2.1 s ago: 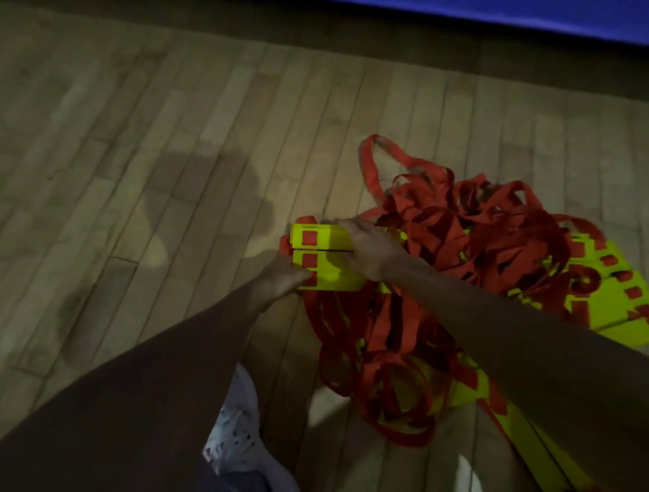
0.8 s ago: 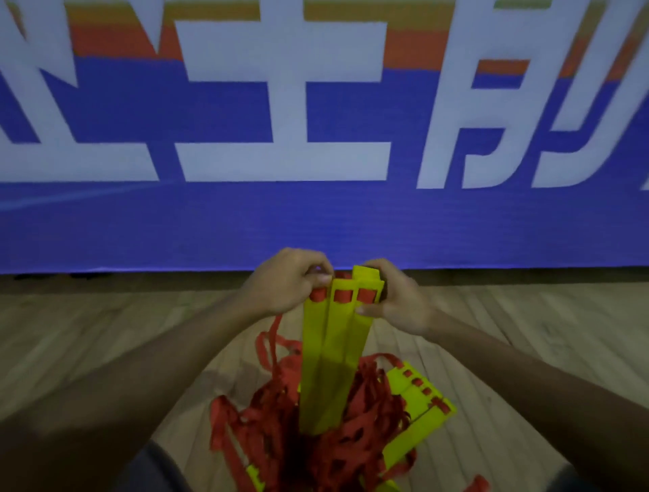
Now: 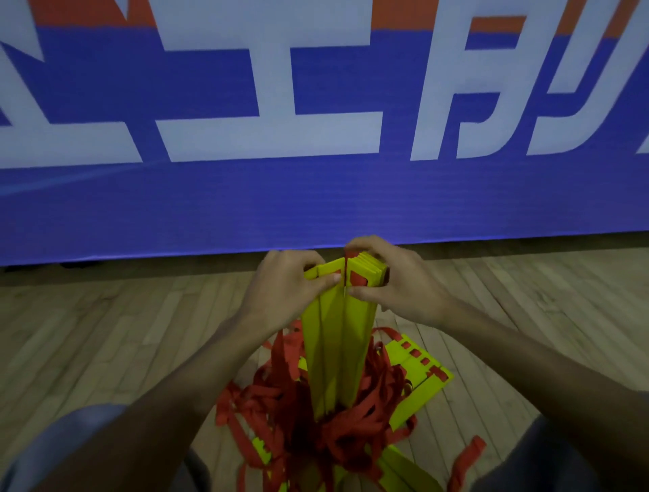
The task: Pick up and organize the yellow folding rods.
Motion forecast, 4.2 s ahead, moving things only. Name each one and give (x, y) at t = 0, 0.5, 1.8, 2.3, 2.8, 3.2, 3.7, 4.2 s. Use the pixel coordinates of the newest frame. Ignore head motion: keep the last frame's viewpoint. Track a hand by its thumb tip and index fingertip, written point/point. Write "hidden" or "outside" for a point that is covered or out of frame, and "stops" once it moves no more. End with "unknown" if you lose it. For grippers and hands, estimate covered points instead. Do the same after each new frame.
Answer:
bundle of yellow folding rods: (340, 330) (342, 325) (352, 328) (356, 320) (325, 306) (286, 297) (302, 289) (395, 214)
long red strap: (304, 416) (304, 416) (304, 416) (304, 416) (363, 257) (368, 246) (330, 278) (398, 273)
left hand: (341, 272)/(327, 279) (330, 278)/(332, 256) (341, 273)/(345, 270) (372, 300)/(378, 274) (345, 261)/(343, 243) (297, 234)/(288, 230) (306, 210)/(298, 212) (361, 321)/(365, 287)
right hand: (345, 290)/(346, 253) (358, 269)/(359, 249) (357, 270)/(353, 255) (369, 235)/(350, 223) (344, 212)/(342, 243) (344, 267)/(364, 272) (281, 329)/(310, 303) (351, 231)/(389, 232)

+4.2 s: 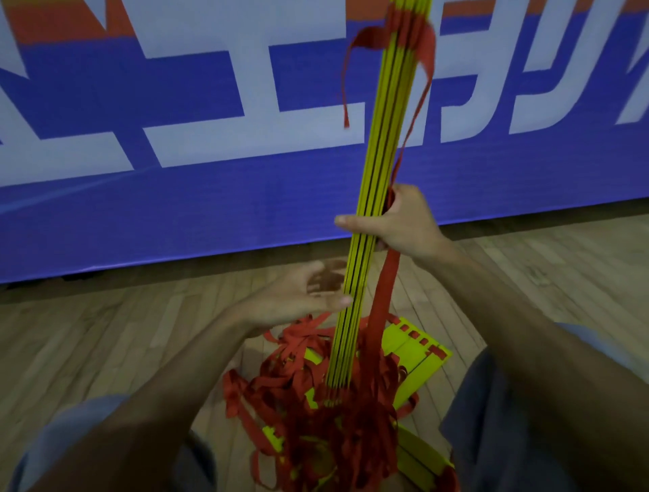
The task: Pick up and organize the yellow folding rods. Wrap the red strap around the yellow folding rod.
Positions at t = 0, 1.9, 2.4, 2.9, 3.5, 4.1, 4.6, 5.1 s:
bundle of yellow folding rods: (373, 198) (248, 236) (275, 264) (308, 279) (349, 321) (331, 311) (307, 284) (325, 293)
long red strap: (390, 259) (348, 224) (361, 294) (372, 286) (406, 264) (396, 263) (383, 277) (375, 304)
left hand: (350, 300)/(353, 270) (261, 220)/(261, 234) (274, 253)/(281, 265) (277, 259)/(295, 285) (342, 291)/(364, 278) (352, 292)/(352, 274) (331, 251)/(318, 253) (330, 276)/(323, 248)
right hand: (334, 217)/(370, 215) (324, 232)/(336, 245) (310, 254)/(306, 237) (309, 238)/(351, 250) (346, 224)/(359, 236) (352, 211)/(336, 218) (340, 222)/(337, 242) (318, 235)/(340, 252)

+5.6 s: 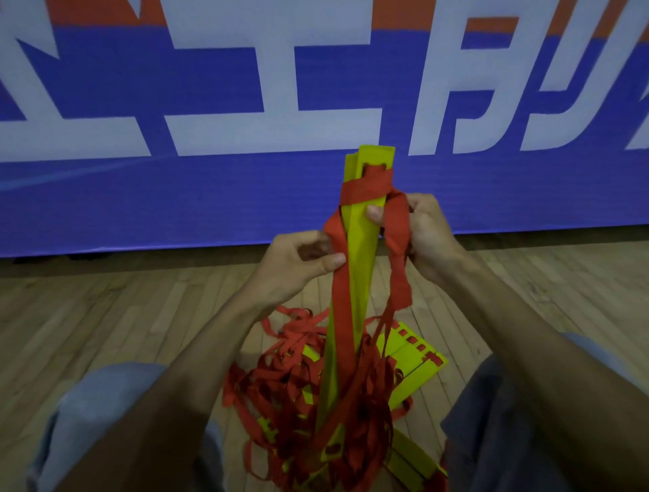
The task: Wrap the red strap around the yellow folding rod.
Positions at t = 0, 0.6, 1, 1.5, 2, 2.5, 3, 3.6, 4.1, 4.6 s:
bundle of yellow folding rods: (353, 284) (357, 291) (320, 273) (330, 287) (368, 282) (360, 293) (320, 275) (338, 287) (361, 286) (351, 264)
long red strap: (398, 238) (402, 255) (378, 252) (383, 287) (411, 256) (415, 260) (385, 256) (402, 289) (419, 257) (387, 264)
left hand: (347, 258)/(345, 252) (368, 277)/(369, 267) (343, 244)/(332, 236) (361, 256)/(350, 254) (364, 258)/(365, 249) (366, 269)/(374, 280) (343, 253)/(342, 251) (357, 255)/(357, 257) (364, 261)/(372, 261) (362, 272)/(366, 266)
right hand: (361, 208)/(359, 218) (373, 218)/(367, 214) (347, 205)/(343, 209) (334, 215)/(353, 228) (370, 192)/(373, 195) (378, 214)/(373, 208) (365, 212)/(354, 234) (356, 215)/(362, 229) (387, 185)/(402, 216) (364, 233)/(352, 226)

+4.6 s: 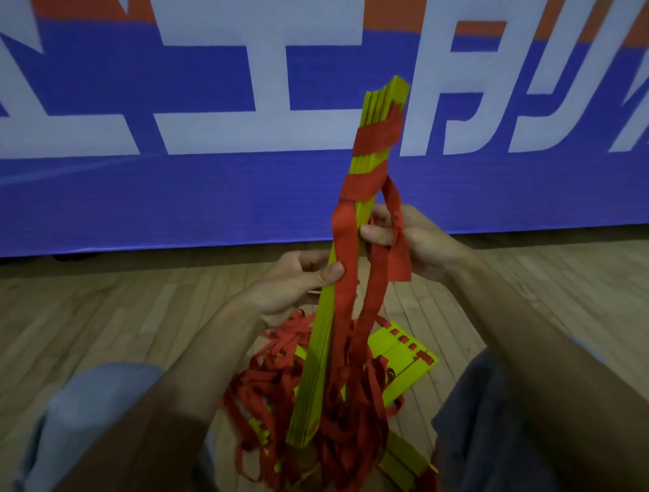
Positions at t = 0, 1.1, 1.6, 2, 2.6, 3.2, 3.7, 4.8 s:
bundle of yellow folding rods: (343, 264) (300, 261) (316, 282) (347, 276) (358, 264) (334, 264) (324, 268) (334, 263)
long red strap: (378, 264) (373, 247) (388, 289) (388, 258) (388, 254) (390, 253) (378, 283) (385, 260)
left hand: (353, 271)/(358, 265) (320, 236)/(314, 231) (352, 265)/(339, 260) (340, 240)/(357, 242) (365, 287)/(379, 278) (354, 265)/(350, 250) (357, 269)/(343, 261) (344, 271)/(340, 267)
right hand: (356, 233)/(343, 226) (361, 200)/(334, 203) (338, 210)/(353, 233) (371, 185)/(373, 210) (361, 186)/(353, 214) (372, 198)/(363, 220) (342, 209)/(356, 240) (357, 205)/(346, 224)

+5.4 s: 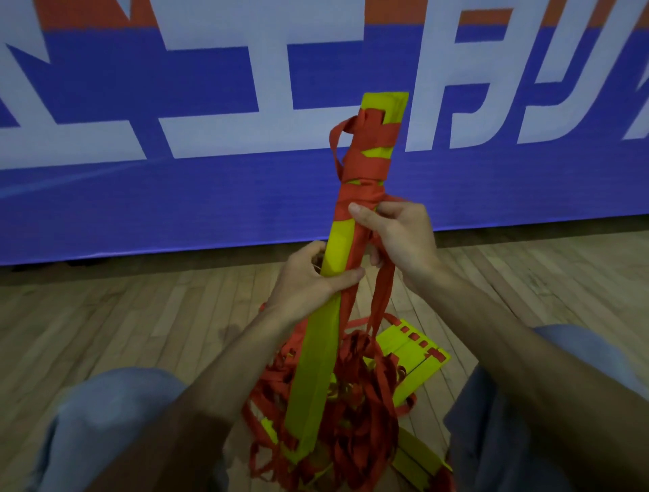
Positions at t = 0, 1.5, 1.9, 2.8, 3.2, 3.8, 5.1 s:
bundle of yellow folding rods: (337, 269) (337, 268) (369, 259) (345, 246) (342, 263) (373, 234) (362, 227)
long red strap: (385, 274) (374, 282) (408, 258) (381, 256) (391, 272) (394, 255) (393, 268)
left hand: (364, 267)/(352, 255) (368, 280)/(335, 261) (348, 251)/(349, 245) (347, 271)/(348, 265) (360, 275)/(344, 266) (367, 267)/(382, 272) (372, 260)/(357, 245)
right hand: (351, 203)/(360, 233) (333, 221)/(342, 233) (377, 188)/(386, 214) (371, 182)/(352, 213) (355, 212)/(364, 241) (397, 170)/(389, 203) (360, 197)/(363, 217)

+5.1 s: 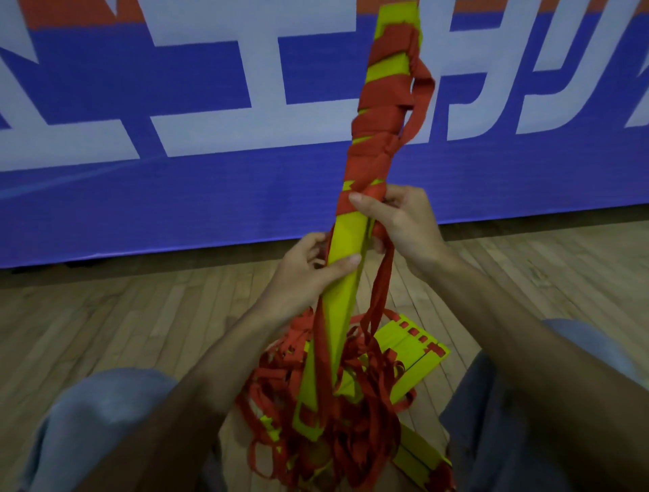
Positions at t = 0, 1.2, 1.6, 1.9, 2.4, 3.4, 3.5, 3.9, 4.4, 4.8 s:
bundle of yellow folding rods: (352, 223) (338, 250) (361, 249) (379, 219) (370, 220) (368, 214) (381, 209) (378, 223) (343, 221) (349, 233)
long red strap: (384, 264) (382, 275) (397, 260) (398, 261) (392, 256) (396, 255) (401, 256) (395, 249) (382, 265) (385, 271)
left hand: (363, 256)/(348, 241) (356, 273)/(349, 273) (351, 254)/(351, 251) (365, 270)/(379, 265) (372, 287)/(372, 269) (365, 268)/(347, 256) (357, 256)/(358, 254) (375, 281)/(392, 286) (353, 276)/(347, 261) (370, 289)/(340, 266)
right hand: (349, 192)/(354, 212) (339, 209)/(344, 235) (374, 186)/(370, 207) (401, 171)/(368, 189) (389, 172)/(361, 187) (364, 184)/(367, 205) (379, 173)/(375, 192) (388, 171)/(359, 181) (345, 200)/(343, 219) (337, 220)/(346, 233)

